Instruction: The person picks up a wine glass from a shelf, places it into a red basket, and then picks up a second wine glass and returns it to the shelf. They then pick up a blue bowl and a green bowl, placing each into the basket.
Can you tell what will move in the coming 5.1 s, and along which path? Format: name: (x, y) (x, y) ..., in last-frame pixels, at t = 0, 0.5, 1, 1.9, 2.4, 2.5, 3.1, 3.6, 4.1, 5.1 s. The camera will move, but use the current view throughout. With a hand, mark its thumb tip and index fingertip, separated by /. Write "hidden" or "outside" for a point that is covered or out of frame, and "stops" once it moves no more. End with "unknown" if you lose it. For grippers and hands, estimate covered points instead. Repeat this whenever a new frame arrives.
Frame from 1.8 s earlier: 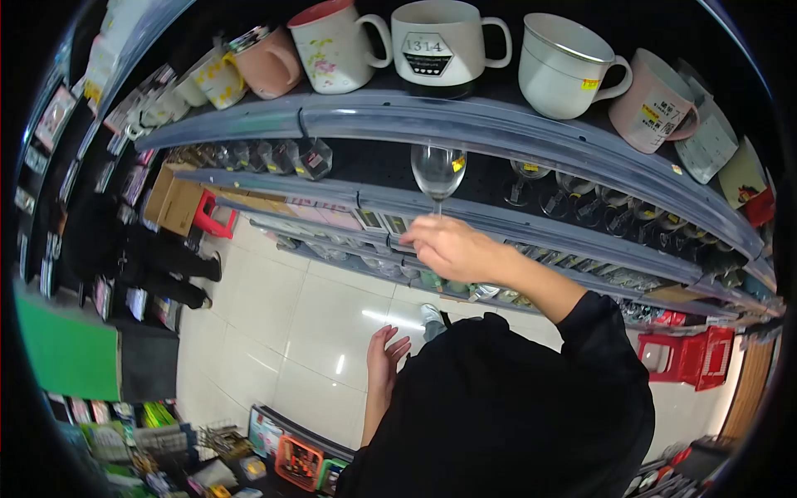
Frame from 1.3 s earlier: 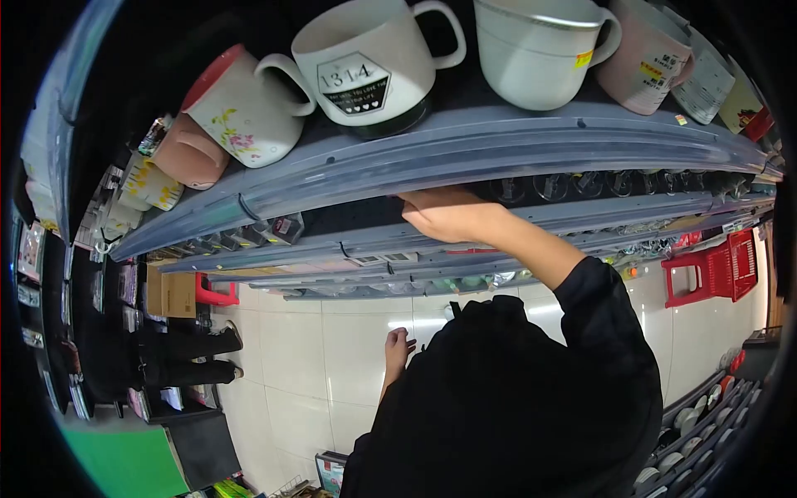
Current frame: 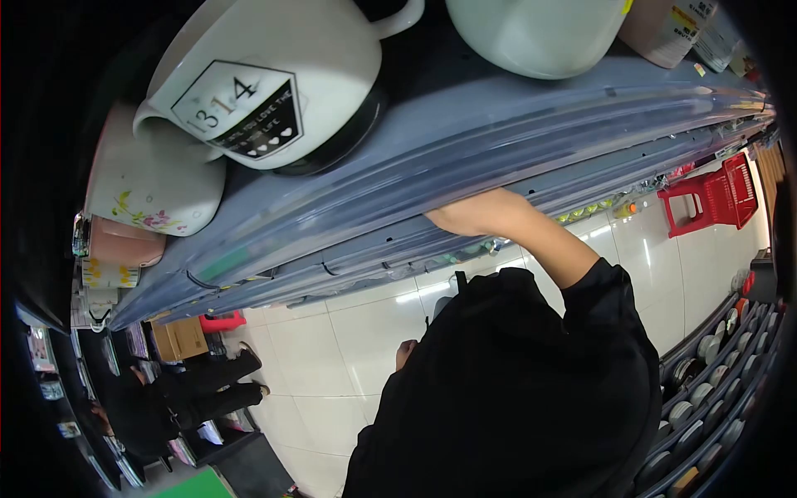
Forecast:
left hand: (414, 341)/(415, 342) (420, 334)/(423, 334) (419, 339)/(421, 340) (422, 343)/(424, 344) (422, 342)/(423, 343) (422, 342)/(423, 343) (421, 340)/(422, 340) (422, 339)/(423, 338) (440, 346)/(444, 349) (624, 340)/(617, 336)
right hand: (435, 206)/(417, 189) (431, 256)/(432, 207) (424, 253)/(433, 205) (472, 226)/(500, 178) (476, 225)/(505, 180) (476, 224)/(505, 181) (478, 225)/(505, 181) (475, 282)/(479, 254) (458, 394)/(453, 371) (670, 424)/(659, 411)

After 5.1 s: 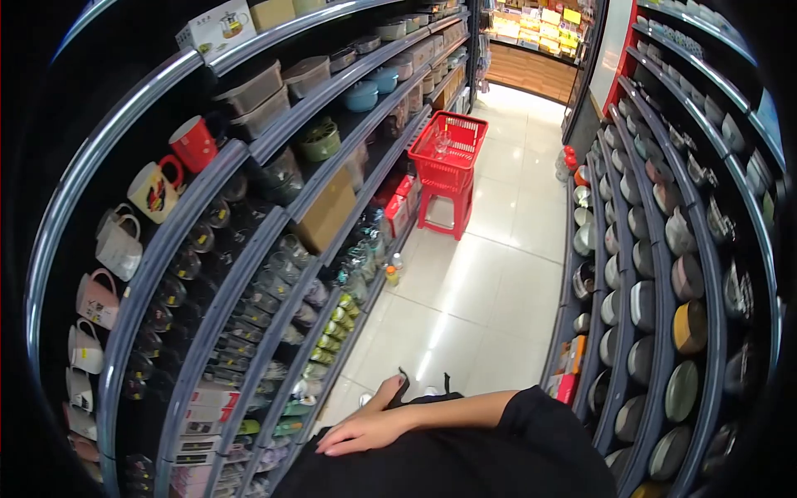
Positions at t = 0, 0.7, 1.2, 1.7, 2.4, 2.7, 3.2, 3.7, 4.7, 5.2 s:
clear wine glass with yellow sticker: (440, 148) (440, 148) (440, 148) (440, 148) (440, 148) (440, 148) (439, 148) (440, 149) (495, 82) (515, 118)
left hand: (406, 383)/(402, 385) (484, 290)/(484, 290) (466, 261)/(461, 267) (475, 217)/(468, 224) (475, 145)/(474, 148) (459, 143)/(456, 148) (451, 144)/(438, 145) (449, 142)/(443, 147) (503, 65)/(499, 66) unknown
right hand: (334, 452)/(319, 448) (478, 239)/(471, 242) (548, 259)/(545, 263) (544, 226)/(545, 232) (591, 45)/(575, 31) (556, 29)/(540, 20) (524, 18)/(510, 15) (535, 17)/(527, 13) (502, 89)/(496, 91) unknown

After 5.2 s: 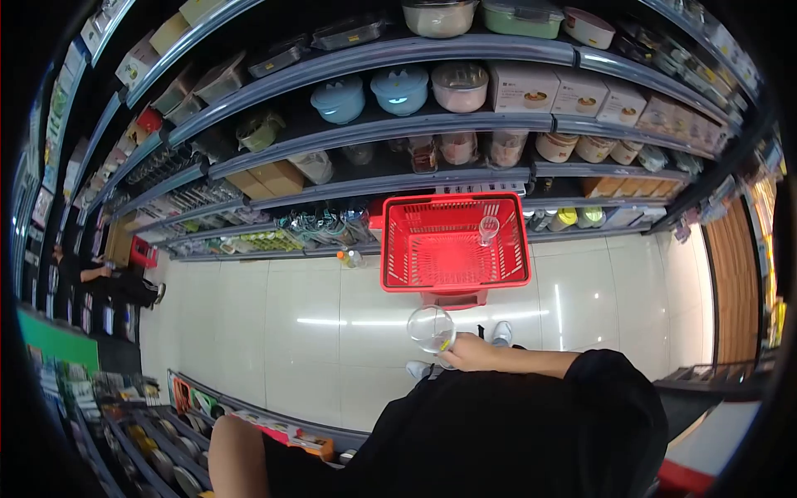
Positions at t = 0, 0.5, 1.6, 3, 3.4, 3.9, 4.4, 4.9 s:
clear wine glass with yellow sticker: (414, 342) (300, 388) (190, 342) (122, 269) (118, 225) (123, 194) hidden hidden

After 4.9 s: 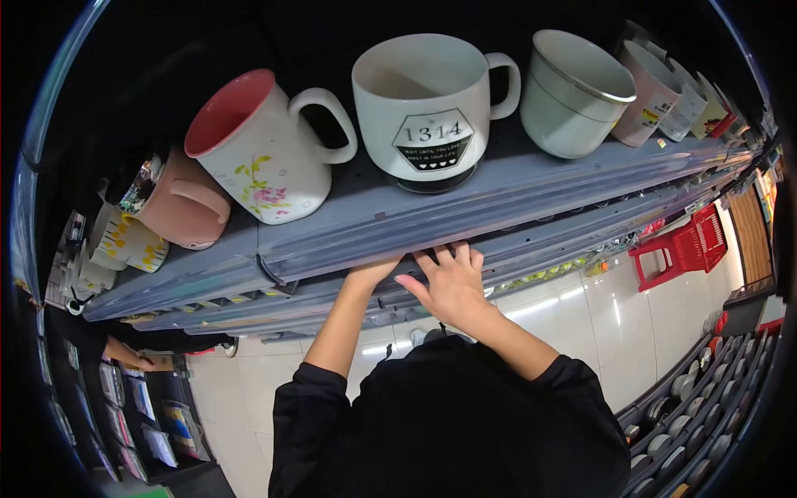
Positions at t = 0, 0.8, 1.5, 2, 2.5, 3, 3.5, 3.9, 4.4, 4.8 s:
left hand: (410, 233)/(405, 217) (435, 240)/(424, 224) (435, 238)/(415, 229) (429, 238)/(410, 232) (435, 376)/(429, 373) (492, 486)/(493, 484) (476, 406)/(476, 399) (609, 373)/(607, 371) (650, 361)/(647, 360) (656, 334)/(656, 333)
right hand: (403, 282)/(420, 244) (418, 286)/(432, 249) (557, 355)/(559, 335) (593, 358)/(594, 341) (559, 399)/(557, 387) (572, 405)/(576, 403) (590, 413)/(586, 410) (616, 431)/(610, 434) (644, 409)/(638, 409) (640, 416)/(634, 420)

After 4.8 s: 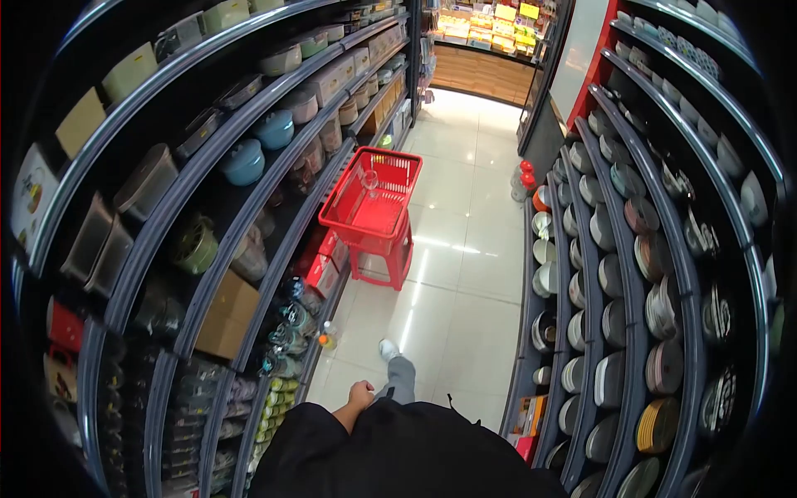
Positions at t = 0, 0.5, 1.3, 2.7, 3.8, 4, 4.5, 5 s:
clear wine glass with yellow sticker: (370, 182) (370, 182) (370, 182) (375, 165) (455, 473) outside outside hidden
left hand: (370, 393)/(371, 389) (368, 306)/(371, 302) (360, 310)/(364, 312) (379, 216)/(376, 214) (469, 478)/(453, 474) outside outside outside
right hand: (478, 432)/(479, 437) (452, 283)/(451, 288) (383, 190)/(385, 194) (383, 166)/(392, 171) (420, 465)/(419, 477) (401, 488)/(403, 493) outside outside

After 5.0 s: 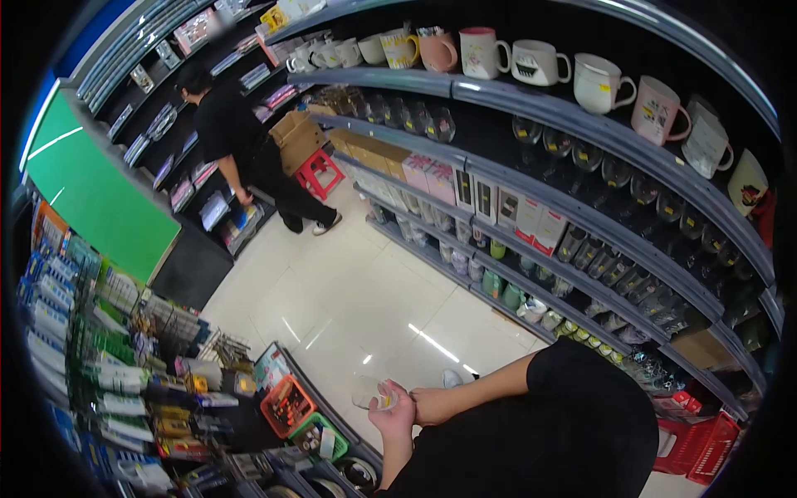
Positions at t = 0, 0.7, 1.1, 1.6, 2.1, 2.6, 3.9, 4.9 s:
clear wine glass with yellow sticker: (374, 393) (424, 212) (453, 140) (468, 128) hidden hidden (496, 138) (499, 138)
left hand: (373, 398)/(379, 385) (415, 200)/(432, 196) (449, 131)/(460, 129) (465, 108)/(476, 109) (488, 108)/(502, 115) (493, 109)/(508, 120) (490, 169)/(500, 152) (491, 168)/(500, 151)
right hand: (421, 422)/(410, 420) (424, 238)/(418, 223) (453, 175)/(451, 160) (463, 169)/(466, 158) (465, 165)/(481, 146) (466, 164)/(485, 151) (493, 166)/(516, 160) (495, 163)/(516, 160)

